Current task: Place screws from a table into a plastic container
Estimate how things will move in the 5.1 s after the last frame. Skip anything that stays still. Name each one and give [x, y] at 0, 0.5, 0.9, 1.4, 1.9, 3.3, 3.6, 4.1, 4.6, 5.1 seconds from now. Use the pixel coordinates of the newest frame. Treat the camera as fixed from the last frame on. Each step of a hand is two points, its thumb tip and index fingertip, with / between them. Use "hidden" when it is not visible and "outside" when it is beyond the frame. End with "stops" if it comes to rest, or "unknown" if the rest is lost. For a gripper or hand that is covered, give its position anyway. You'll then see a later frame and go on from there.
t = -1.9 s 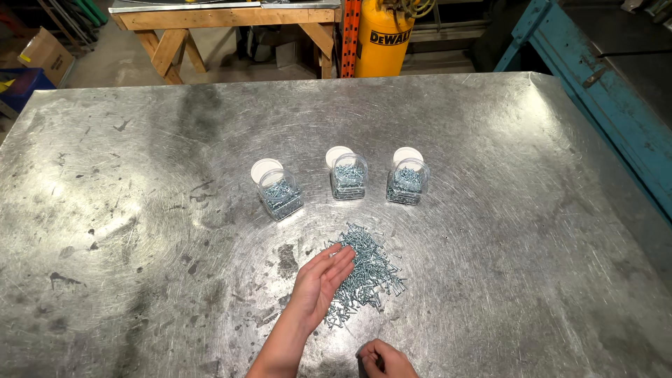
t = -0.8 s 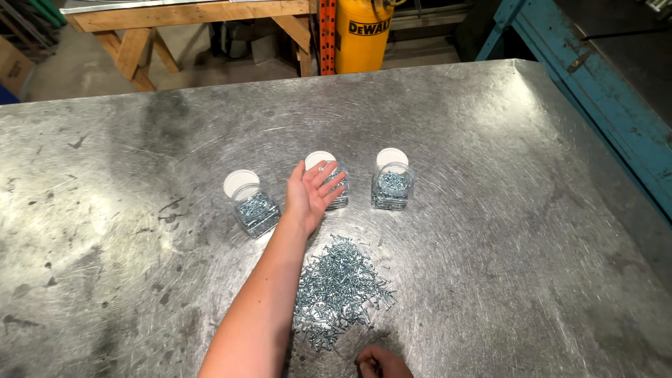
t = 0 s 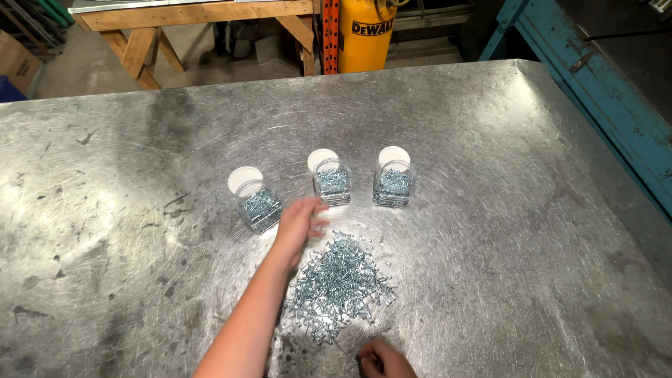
small silver screw: hidden hidden hidden hidden hidden hidden hidden hidden [321, 296] [336, 274]
small silver screw: hidden hidden hidden hidden hidden hidden hidden hidden [332, 294] [348, 275]
left hand: [318, 200]/[323, 199] [323, 335]/[318, 312] [344, 336]/[336, 306] [354, 338]/[350, 307] [356, 331]/[343, 301] [326, 309]/[326, 295] [330, 305]/[326, 301] [322, 304]/[323, 302] [319, 299]/[324, 298] [337, 274]/[338, 276]
right hand: [365, 360]/[362, 358] [355, 372]/[352, 372] [358, 374]/[353, 371] [361, 376]/[355, 373] [360, 375]/[355, 373] [349, 319]/[350, 315] [334, 308]/[337, 302] [329, 309]/[332, 301] [333, 296]/[330, 299] [348, 276]/[344, 277]

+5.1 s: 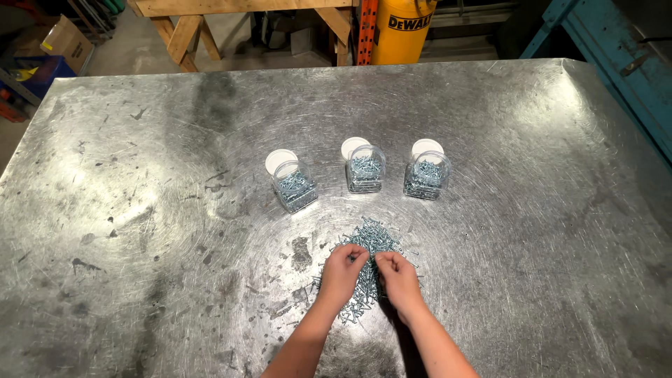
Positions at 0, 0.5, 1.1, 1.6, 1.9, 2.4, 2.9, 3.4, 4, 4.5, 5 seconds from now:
small silver screw: [366, 254] [415, 198] [428, 169] [426, 173] hidden hidden hidden hidden hidden hidden hidden
small silver screw: [377, 256] [428, 201] [438, 171] [437, 174] hidden hidden hidden hidden hidden hidden hidden
small silver screw: hidden hidden hidden hidden hidden hidden [385, 288] [385, 291] [365, 311] [318, 287] [316, 269]
left hand: [367, 253]/[368, 256] [417, 200]/[416, 201] [426, 170]/[427, 174] [427, 174]/[423, 170] [417, 183]/[412, 188] [358, 296]/[354, 288] [345, 328]/[348, 316] [346, 325]/[348, 317] [362, 313]/[363, 309] [314, 283]/[326, 287] [312, 269]/[313, 259]
right hand: [377, 258]/[372, 258] [429, 203]/[425, 206] [440, 171]/[437, 175] [439, 175]/[436, 178] [439, 191]/[443, 203] [387, 281]/[392, 283] [385, 289]/[388, 295] [386, 293]/[383, 293] [368, 315]/[368, 317] [380, 314]/[370, 313] [380, 312]/[370, 312]

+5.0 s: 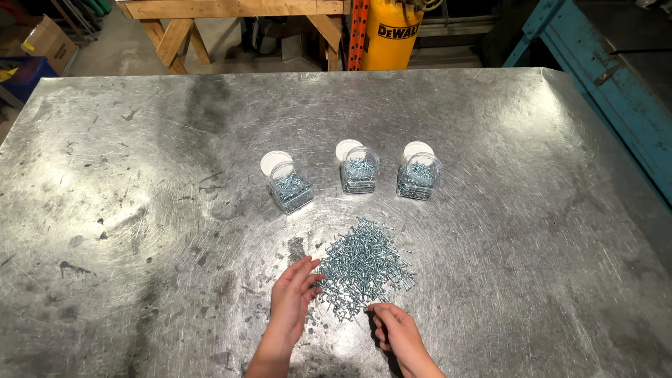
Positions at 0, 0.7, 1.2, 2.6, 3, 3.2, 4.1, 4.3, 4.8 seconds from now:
small silver screw: [313, 268] [289, 175] hidden hidden hidden hidden hidden hidden hidden
left hand: [310, 267]/[310, 258] [291, 178]/[284, 169] [285, 174]/[285, 165] [333, 288]/[339, 280] [341, 291]/[342, 283] [343, 290]/[346, 281] [342, 283]/[349, 273] [345, 278]/[349, 268] [338, 273]/[346, 272]
right hand: [376, 309]/[366, 310] [379, 300]/[370, 305] [385, 298]/[375, 301] [382, 301]/[373, 304] [383, 303]/[374, 306] [385, 304]/[375, 307] [379, 306]/[370, 310] stops

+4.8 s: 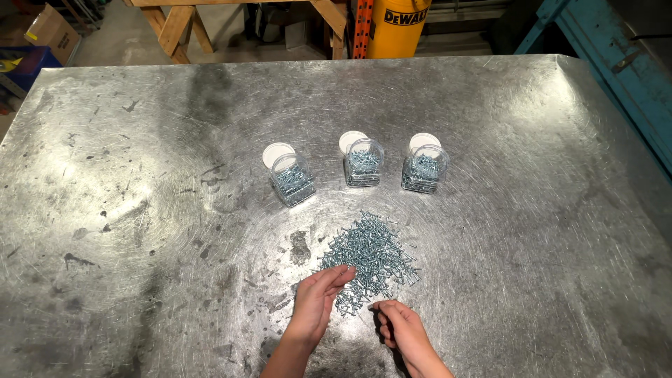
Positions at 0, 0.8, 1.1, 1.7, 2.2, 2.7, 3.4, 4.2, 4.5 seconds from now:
small silver screws: [344, 272] [335, 269] [329, 262] [352, 167] [363, 155] [362, 153] hidden hidden hidden
left hand: [340, 270]/[348, 269] [327, 265]/[337, 256] [316, 245]/[337, 244] [343, 149]/[357, 154] [355, 134]/[364, 142] [352, 129]/[362, 137] [353, 190]/[359, 192] [351, 303]/[351, 304] [356, 295]/[357, 290]
right hand: [381, 305]/[372, 309] [379, 305]/[370, 309] [379, 305]/[370, 308] [390, 296]/[381, 299] [398, 287]/[388, 290] [397, 289]/[387, 293] [389, 290]/[382, 294] [369, 287]/[371, 293] [371, 289]/[374, 297]

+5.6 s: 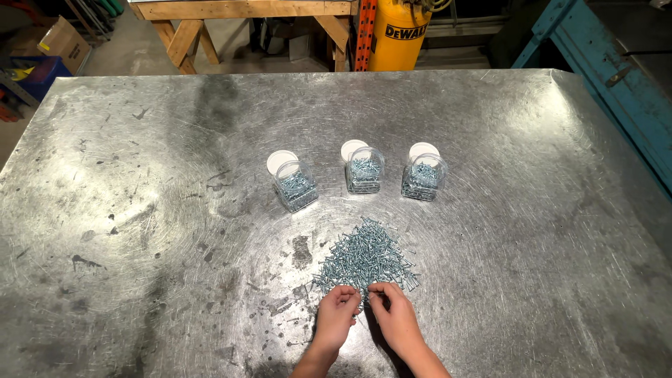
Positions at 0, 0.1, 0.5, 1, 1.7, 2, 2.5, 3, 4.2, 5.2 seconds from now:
small silver screw: [368, 292] [364, 294] [368, 296] [367, 301] [396, 280] [416, 243] [429, 201] [433, 184] [428, 168] hidden
left hand: [359, 295]/[358, 293] [362, 298]/[365, 295] [366, 299]/[365, 294] [363, 299]/[361, 293] [365, 301]/[368, 297] [372, 298]/[374, 295] [377, 307]/[380, 309] [380, 304]/[381, 311] [377, 302]/[376, 309] [374, 304]/[375, 309]
right hand: [373, 296]/[368, 290] [368, 298]/[365, 288] [372, 301]/[369, 297] [371, 305]/[368, 303] [398, 278]/[395, 277] [419, 244]/[415, 240] [430, 205]/[432, 199] [434, 185]/[437, 181] [430, 170]/[432, 169] [431, 182]/[424, 174]

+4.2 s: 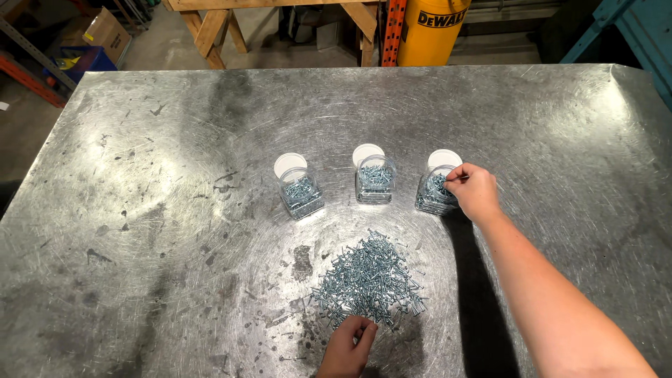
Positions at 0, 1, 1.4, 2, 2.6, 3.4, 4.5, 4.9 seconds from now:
small silver screw: hidden hidden hidden [384, 286] [357, 305] [348, 319] [321, 287] [297, 244]
left hand: [374, 326]/[373, 332] [371, 327]/[373, 332] [366, 334]/[369, 329] [358, 357]/[365, 352] [351, 320]/[354, 307] [347, 327]/[345, 323] [323, 293]/[322, 286] [297, 247]/[296, 243]
right hand: [446, 184]/[448, 183] [445, 199]/[438, 190] [381, 291]/[381, 279] [384, 290]/[386, 286] [362, 307]/[356, 306] [349, 317]/[350, 332] [358, 332]/[378, 346] [361, 342]/[388, 344]

